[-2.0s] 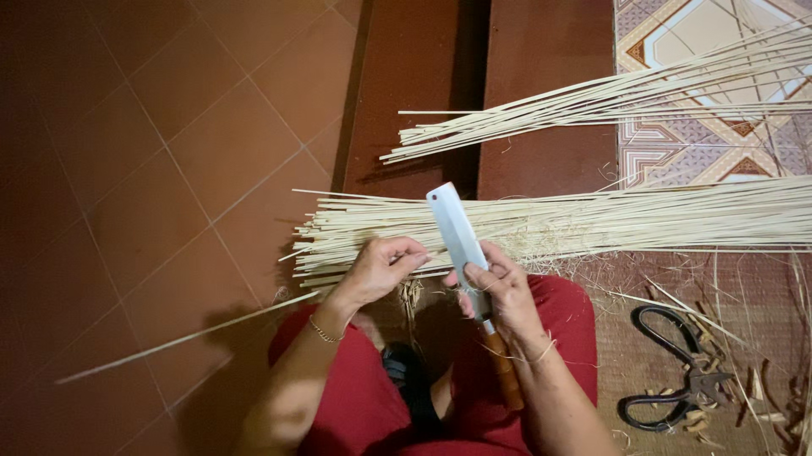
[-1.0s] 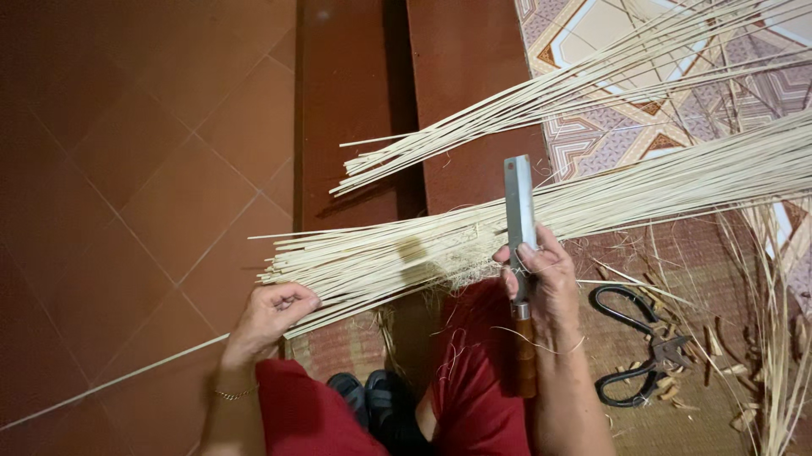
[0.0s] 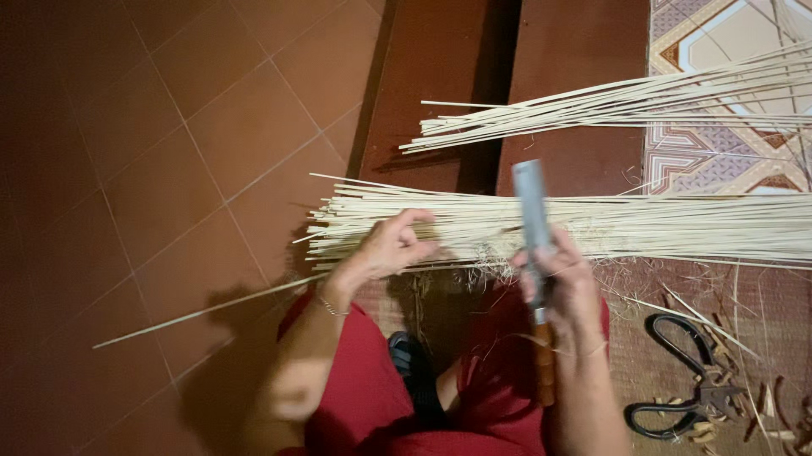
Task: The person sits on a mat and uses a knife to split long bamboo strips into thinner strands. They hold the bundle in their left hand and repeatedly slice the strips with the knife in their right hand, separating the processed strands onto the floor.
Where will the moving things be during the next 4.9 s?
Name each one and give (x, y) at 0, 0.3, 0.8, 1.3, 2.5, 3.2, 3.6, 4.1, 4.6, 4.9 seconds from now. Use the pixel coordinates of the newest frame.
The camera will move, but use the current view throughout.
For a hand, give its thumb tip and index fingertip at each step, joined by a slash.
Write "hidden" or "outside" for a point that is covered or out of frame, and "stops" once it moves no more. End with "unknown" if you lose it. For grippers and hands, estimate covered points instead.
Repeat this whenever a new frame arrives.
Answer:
knife with wooden handle: (538, 282) (627, 270) (484, 298) (482, 294) (491, 294) (532, 287) (553, 283) (492, 299) (533, 286) (550, 284)
single long bamboo strip: (429, 251) (385, 243) (434, 245) (435, 247) (440, 253) (419, 253) (391, 255) (446, 254) (427, 255) (399, 256)
left hand: (435, 251)/(433, 223) (387, 250)/(381, 237) (436, 245)/(437, 243) (440, 248)/(442, 245) (437, 253)/(438, 254) (417, 256)/(418, 256) (388, 258)/(390, 258) (446, 256)/(447, 257) (422, 258)/(425, 259) (397, 258)/(398, 258)
right hand: (539, 248)/(533, 221) (638, 242)/(635, 208) (476, 264)/(474, 230) (471, 264)/(464, 243) (484, 261)/(486, 244) (532, 252)/(536, 238) (555, 247)/(559, 234) (488, 267)/(492, 252) (533, 250)/(537, 239) (551, 250)/(555, 238)

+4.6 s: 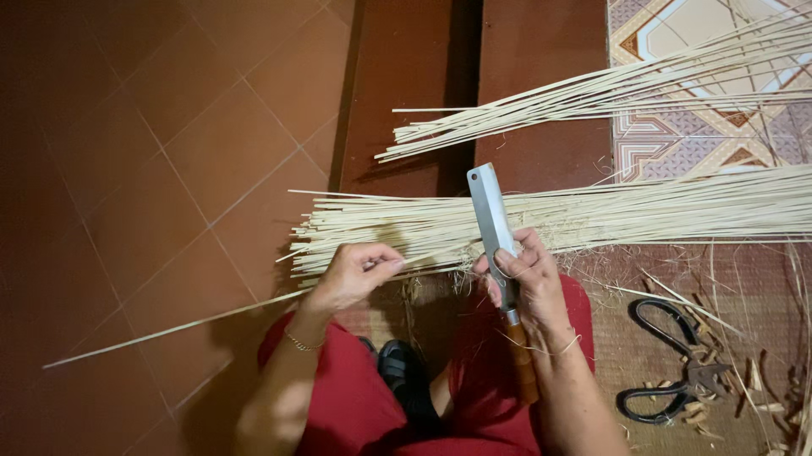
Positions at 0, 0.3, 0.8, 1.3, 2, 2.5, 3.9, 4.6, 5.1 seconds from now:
knife with wooden handle: (505, 284) (521, 281) (528, 278) (482, 291) (553, 274) (566, 275) (457, 306) (447, 298) (475, 287)
single long bamboo strip: (402, 262) (374, 266) (367, 266) (417, 260) (382, 266) (376, 257) (401, 249) (398, 261) (397, 260)
left hand: (397, 266)/(401, 267) (373, 268)/(374, 268) (364, 267)/(367, 267) (410, 264)/(412, 263) (372, 269)/(375, 269) (372, 257)/(373, 257) (399, 254)/(402, 251) (402, 259)/(405, 253) (397, 263)/(402, 256)
right hand: (501, 249)/(505, 237) (518, 247)/(522, 234) (525, 243)/(531, 233) (478, 259)/(483, 246) (557, 241)/(561, 228) (572, 240)/(575, 230) (449, 272)/(447, 234) (437, 271)/(439, 247) (469, 259)/(472, 240)

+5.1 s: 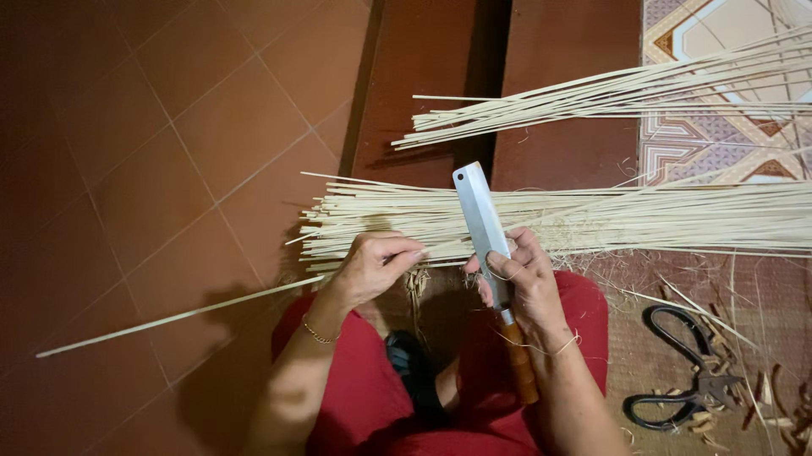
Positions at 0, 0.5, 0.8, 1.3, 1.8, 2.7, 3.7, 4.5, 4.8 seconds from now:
knife with wooden handle: (499, 284) (524, 278) (493, 288) (479, 295) (517, 280) (479, 297) (548, 278) (589, 273) (592, 278)
single long bamboo strip: (419, 251) (399, 253) (421, 257) (429, 256) (417, 254) (434, 255) (399, 255) (352, 259) (306, 216)
left hand: (418, 253)/(423, 247) (390, 258)/(394, 251) (421, 258)/(424, 255) (435, 257)/(437, 254) (414, 258)/(421, 252) (439, 256)/(442, 257) (392, 260)/(398, 255) (345, 262)/(350, 262) (305, 223)/(312, 216)
right hand: (495, 254)/(498, 235) (522, 249)/(528, 231) (490, 260)/(495, 240) (474, 269)/(476, 248) (516, 252)/(522, 236) (474, 268)/(476, 252) (551, 248)/(558, 238) (602, 243)/(604, 228) (611, 237)/(605, 228)

